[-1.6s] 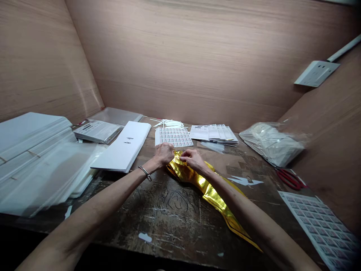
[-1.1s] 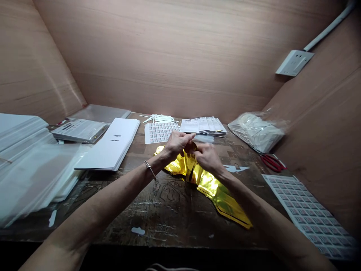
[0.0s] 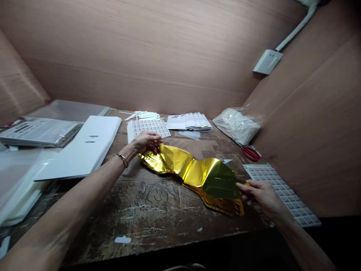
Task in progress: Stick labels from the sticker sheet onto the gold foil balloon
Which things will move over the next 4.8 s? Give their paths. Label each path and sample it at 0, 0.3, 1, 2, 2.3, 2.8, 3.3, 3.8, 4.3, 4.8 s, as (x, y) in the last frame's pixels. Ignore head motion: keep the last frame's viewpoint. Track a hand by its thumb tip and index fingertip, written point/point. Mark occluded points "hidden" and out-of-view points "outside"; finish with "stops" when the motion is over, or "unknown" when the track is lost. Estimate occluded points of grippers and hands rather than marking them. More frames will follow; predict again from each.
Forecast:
gold foil balloon: (214, 176) (211, 183) (199, 176) stops
left hand: (161, 137)/(160, 138) (162, 144)/(160, 138) (130, 141)/(133, 140) (138, 138)/(138, 133) stops
right hand: (236, 183)/(243, 191) (230, 191)/(238, 200) (150, 135)/(149, 137) (138, 131)/(138, 131) (139, 130)/(137, 130) (138, 130)/(138, 130) (136, 130)/(139, 130) (136, 130)/(139, 131) (138, 131)/(140, 132) (139, 123)/(138, 125)

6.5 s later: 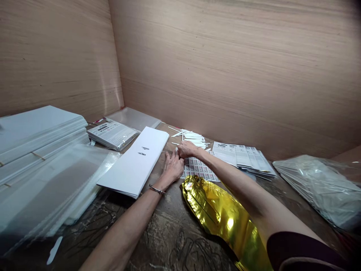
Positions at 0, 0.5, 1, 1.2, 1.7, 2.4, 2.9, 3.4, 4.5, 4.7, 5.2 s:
small white label sticker: hidden hidden hidden hidden hidden (185, 151) (186, 141) (197, 183) (199, 188) stops
left hand: (183, 162)/(183, 161) (184, 160)/(183, 157) (182, 151)/(180, 152) (181, 150)/(180, 153) (180, 149)/(179, 153) (183, 152)/(182, 153) (185, 143)/(182, 145) (192, 197)/(192, 191) (188, 195)/(185, 205) (186, 196)/(183, 206) (199, 216)/(199, 215)
right hand: (181, 153)/(181, 153) (189, 149)/(188, 150) (186, 160)/(188, 162) (186, 160)/(188, 162) (186, 160)/(187, 161) (185, 159)/(187, 161) (195, 148)/(194, 152) (199, 183)/(204, 185) (199, 189)/(202, 189) (196, 188)/(199, 189) (196, 188)/(197, 190)

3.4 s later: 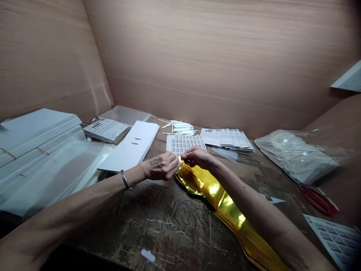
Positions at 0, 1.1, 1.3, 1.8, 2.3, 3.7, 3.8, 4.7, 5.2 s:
gold foil balloon: (199, 181) (194, 180) (194, 180) (195, 182) (196, 183) (208, 178) (207, 178) (199, 187) (216, 186)
small white label sticker: (180, 158) (184, 164) (184, 164) (184, 166) hidden hidden hidden hidden hidden
left hand: (176, 168)/(176, 166) (174, 169)/(172, 177) (173, 170)/(171, 179) (182, 182)/(184, 183) (187, 189)/(185, 182) (176, 159)/(175, 161) (176, 159)/(175, 162) (196, 164)/(191, 171) (214, 172)/(210, 176)
right hand: (181, 158)/(186, 160) (185, 165)/(186, 165) (183, 165)/(186, 166) (183, 166)/(184, 167) (182, 167)/(188, 160) (179, 178)/(184, 175) (182, 178)/(182, 177) (193, 172)/(192, 171) (226, 181)/(226, 162)

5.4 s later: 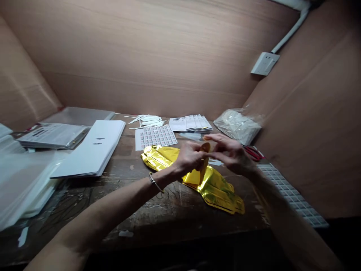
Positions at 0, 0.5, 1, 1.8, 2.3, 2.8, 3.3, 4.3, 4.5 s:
gold foil balloon: (200, 169) (209, 174) (199, 183) stops
small white label sticker: hidden hidden hidden hidden (143, 133) (139, 129) (147, 134) (154, 149) (153, 150)
left hand: (211, 154)/(209, 160) (231, 202)/(222, 197) (143, 143)/(144, 138) (147, 144)/(146, 139) (147, 144)/(146, 138) (147, 144)/(146, 139) (146, 142)/(145, 137) (144, 154)/(147, 155) (147, 153)/(148, 156)
right hand: (211, 156)/(205, 139) (219, 158)/(212, 153) (149, 133)/(148, 134) (145, 134)/(143, 134) (143, 134)/(144, 135) (143, 133)/(140, 132) (146, 135)/(149, 132) (154, 150)/(156, 147) (154, 151)/(155, 148)

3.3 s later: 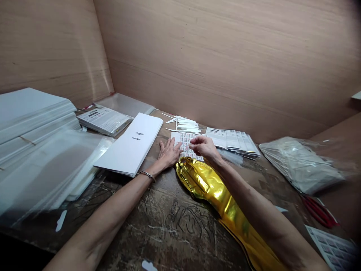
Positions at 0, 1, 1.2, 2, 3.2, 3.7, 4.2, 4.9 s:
small white label sticker: (190, 145) (194, 165) (193, 165) (193, 167) (192, 166) (193, 165) hidden hidden
left hand: (182, 150)/(181, 143) (182, 167)/(183, 168) (187, 168)/(186, 171) (189, 171)/(189, 173) (182, 167)/(178, 177) (182, 166)/(178, 177) (198, 192)/(194, 184) (184, 165)/(179, 163)
right hand: (189, 145)/(192, 143) (193, 166)/(197, 164) (193, 167)/(196, 164) (194, 168)/(194, 170) (192, 167)/(195, 169) (192, 167)/(194, 169) (192, 167)/(194, 170) (189, 169)/(197, 168)

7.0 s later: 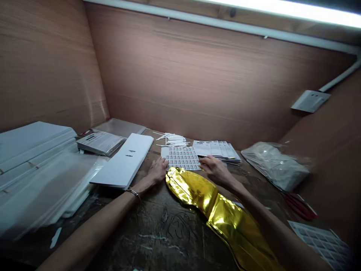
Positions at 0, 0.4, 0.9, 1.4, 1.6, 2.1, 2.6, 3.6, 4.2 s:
small white label sticker: hidden hidden hidden (167, 156) (166, 152) (177, 152) (182, 170) (183, 174) (180, 174)
left hand: (167, 167)/(169, 168) (169, 167)/(171, 163) (169, 167)/(170, 163) (170, 167)/(170, 164) (169, 167)/(170, 164) (168, 164)/(169, 161) (178, 175)/(173, 180) (169, 172)/(167, 182) (170, 179)/(168, 190)
right hand: (201, 164)/(198, 164) (169, 157)/(169, 159) (171, 156)/(169, 156) (167, 155)/(167, 155) (168, 155)/(166, 155) (176, 153)/(179, 152) (182, 172)/(185, 170) (182, 175)/(184, 178) (179, 177)/(181, 178)

